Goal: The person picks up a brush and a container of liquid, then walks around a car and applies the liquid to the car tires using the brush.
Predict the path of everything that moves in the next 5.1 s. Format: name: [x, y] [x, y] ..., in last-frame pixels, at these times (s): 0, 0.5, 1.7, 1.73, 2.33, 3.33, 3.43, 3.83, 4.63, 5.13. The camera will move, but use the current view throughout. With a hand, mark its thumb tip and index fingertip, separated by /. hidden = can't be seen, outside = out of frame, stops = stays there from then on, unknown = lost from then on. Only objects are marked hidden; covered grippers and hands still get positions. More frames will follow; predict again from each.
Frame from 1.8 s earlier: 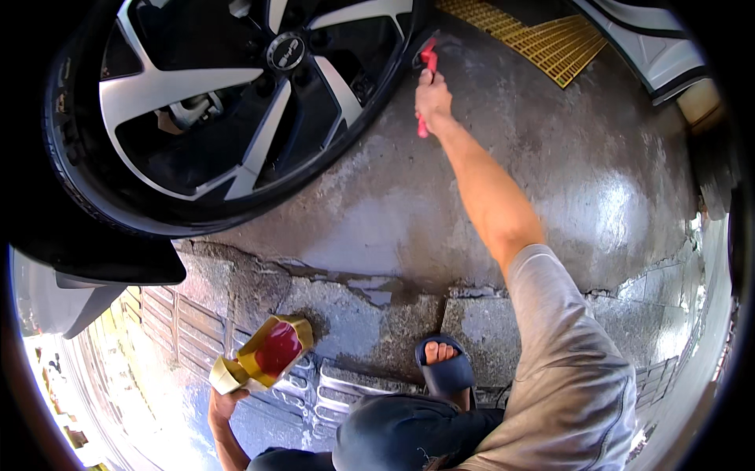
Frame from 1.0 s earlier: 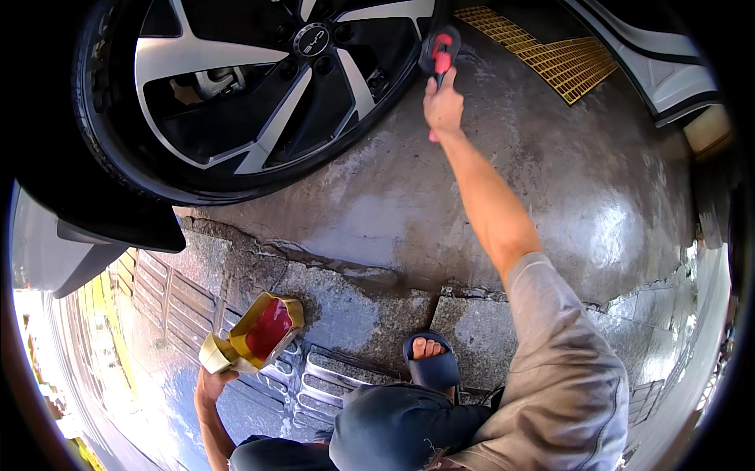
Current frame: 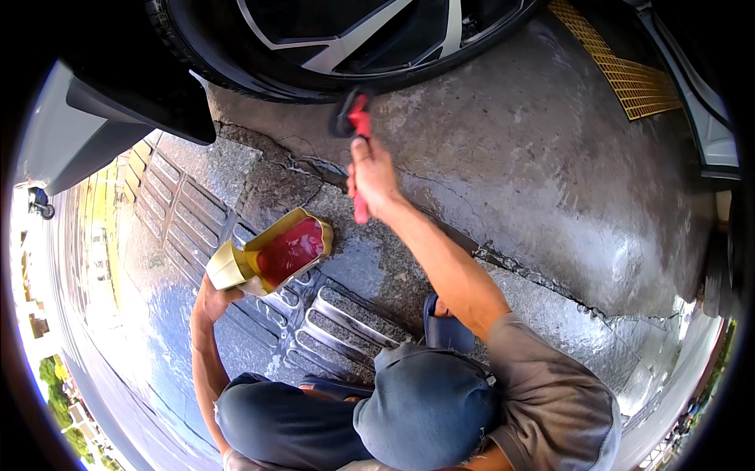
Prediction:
red and black tire brush: [360, 132] [270, 85] hidden hidden [492, 88] [286, 88] outside hidden [291, 142] [234, 68]
left hand: [240, 296]/[239, 265] [244, 295]/[244, 260] [251, 293]/[249, 256] [253, 291]/[251, 254] [249, 284]/[248, 268] [253, 285]/[253, 267] [253, 282]/[253, 263] [246, 296]/[245, 268] [249, 292]/[249, 277] [252, 292]/[249, 272]
right hand: [354, 138]/[349, 138] [300, 119]/[285, 79] unknown

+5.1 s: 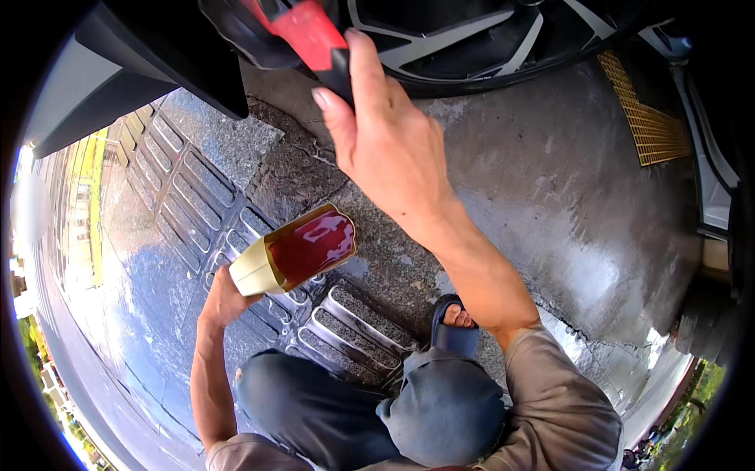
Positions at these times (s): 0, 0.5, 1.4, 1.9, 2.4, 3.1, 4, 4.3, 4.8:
red and black tire brush: [319, 45] [448, 268] hidden hidden hidden hidden hidden hidden hidden
cut-open yellow plastic jug: [296, 252] [293, 277] hidden hidden hidden hidden hidden hidden hidden
left hand: [263, 292]/[261, 270] [273, 318]/[267, 275] unknown
right hand: [325, 100]/[357, 40] [458, 303]/[474, 272] unknown

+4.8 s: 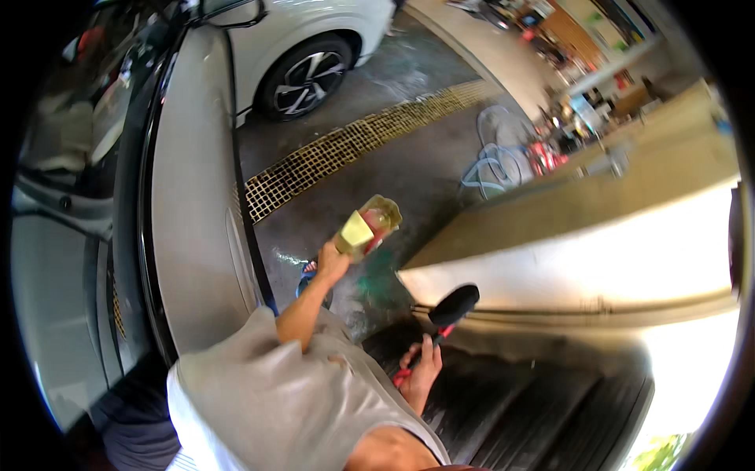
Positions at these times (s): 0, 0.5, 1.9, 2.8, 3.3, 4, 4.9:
red and black tire brush: [439, 333] [445, 192] [309, 145] [315, 144] [309, 138] [319, 143] [322, 84]
cut-open yellow plastic jug: [367, 230] [343, 168] [292, 157] [294, 156] stops
left hand: [352, 258]/[347, 238] [332, 192]/[323, 180] [288, 162]/[283, 158] [293, 210]/[288, 214] [390, 198]/[388, 208] [293, 147]/[282, 137] [292, 155]/[291, 152]
right hand: [429, 339]/[424, 338] [441, 201]/[440, 210] [309, 147]/[316, 148] [318, 141]/[317, 150] [311, 139]/[312, 145] [325, 142]/[330, 145] [328, 86]/[320, 95]

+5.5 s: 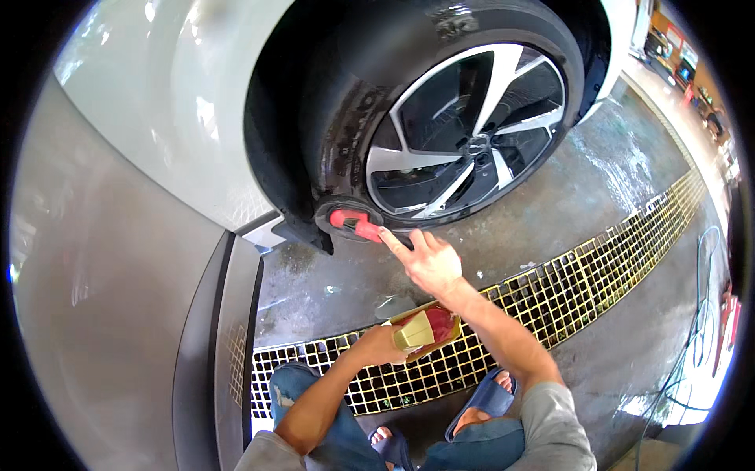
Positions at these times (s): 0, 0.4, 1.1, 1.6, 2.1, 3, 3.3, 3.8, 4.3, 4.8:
red and black tire brush: [372, 231] [568, 88] [567, 53] [484, 227] [547, 174] [449, 238] [385, 259] [410, 139] [398, 262] [416, 256]
cut-open yellow plastic jug: [423, 331] [411, 332] [406, 336] [404, 335] [410, 335] [404, 345] [412, 347] [420, 344] stops
left hand: [407, 357]/[407, 339] [396, 359]/[394, 342] [381, 361]/[382, 345] [380, 359]/[382, 346] [383, 359]/[383, 347] [384, 371]/[389, 348] [393, 370]/[396, 351] stops
right hand: [409, 252]/[382, 224] [559, 111]/[575, 100] [589, 78]/[590, 59] [484, 232]/[485, 237] [533, 192]/[552, 185] [448, 243]/[447, 249] [388, 272]/[381, 275] [393, 184]/[412, 138] [414, 289]/[412, 262] [426, 278]/[426, 255]

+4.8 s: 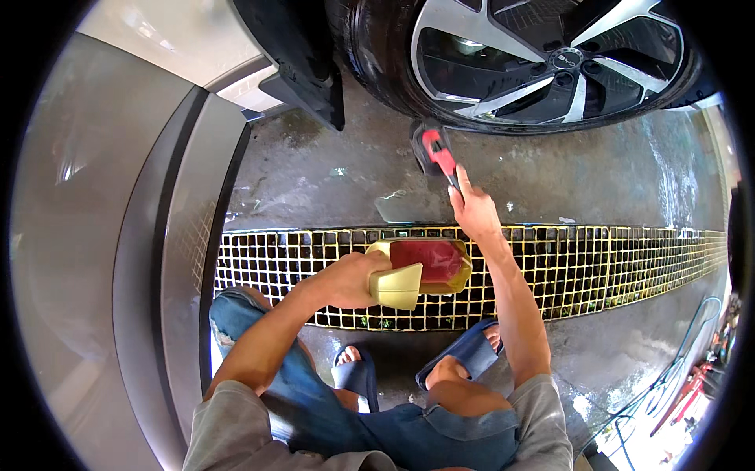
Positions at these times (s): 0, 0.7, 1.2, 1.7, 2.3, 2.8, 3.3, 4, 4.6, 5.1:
red and black tire brush: [445, 161] outside outside [704, 125] outside outside [613, 159] [650, 126] [682, 139] [530, 155]
left hand: [382, 294]/[392, 274] [386, 295]/[391, 269] [383, 295]/[384, 271] [387, 291]/[384, 269] [380, 291]/[382, 268] [375, 290]/[382, 267] [365, 288]/[377, 265] [365, 291]/[376, 265] [363, 292]/[372, 266] [375, 290]/[384, 265]
right hand: [449, 191]/[458, 163] [461, 48]/[521, 13] [532, 33]/outside [703, 129]/[690, 116] [482, 63]/[517, 29] [573, 50]/[592, 3] [619, 169]/[628, 167] [633, 148]/[655, 140] [663, 148]/[679, 147] [530, 155]/[523, 160]

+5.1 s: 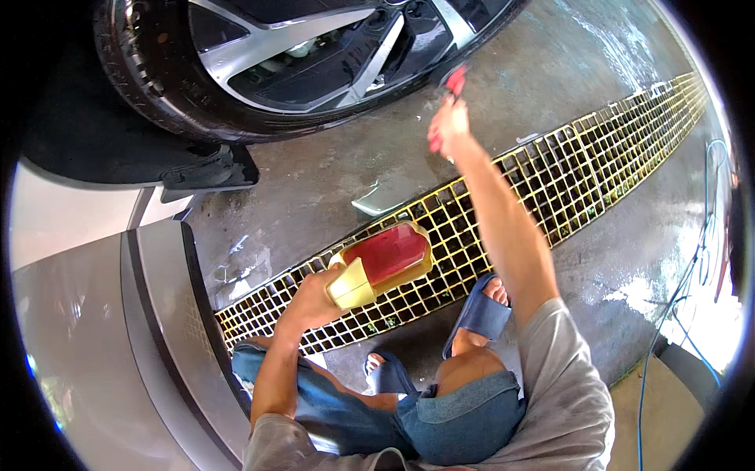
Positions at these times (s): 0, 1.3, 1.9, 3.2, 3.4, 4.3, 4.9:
red and black tire brush: [452, 94] [451, 91] [270, 199] hidden hidden hidden hidden
cut-open yellow plastic jug: [380, 264] [382, 260] [402, 248] hidden hidden hidden hidden
left hand: [354, 302]/[353, 275] [360, 297]/[355, 274] [371, 306]/[372, 288] unknown
right hand: [451, 95]/[447, 103] [451, 95]/[445, 102] [295, 198]/[267, 223] unknown

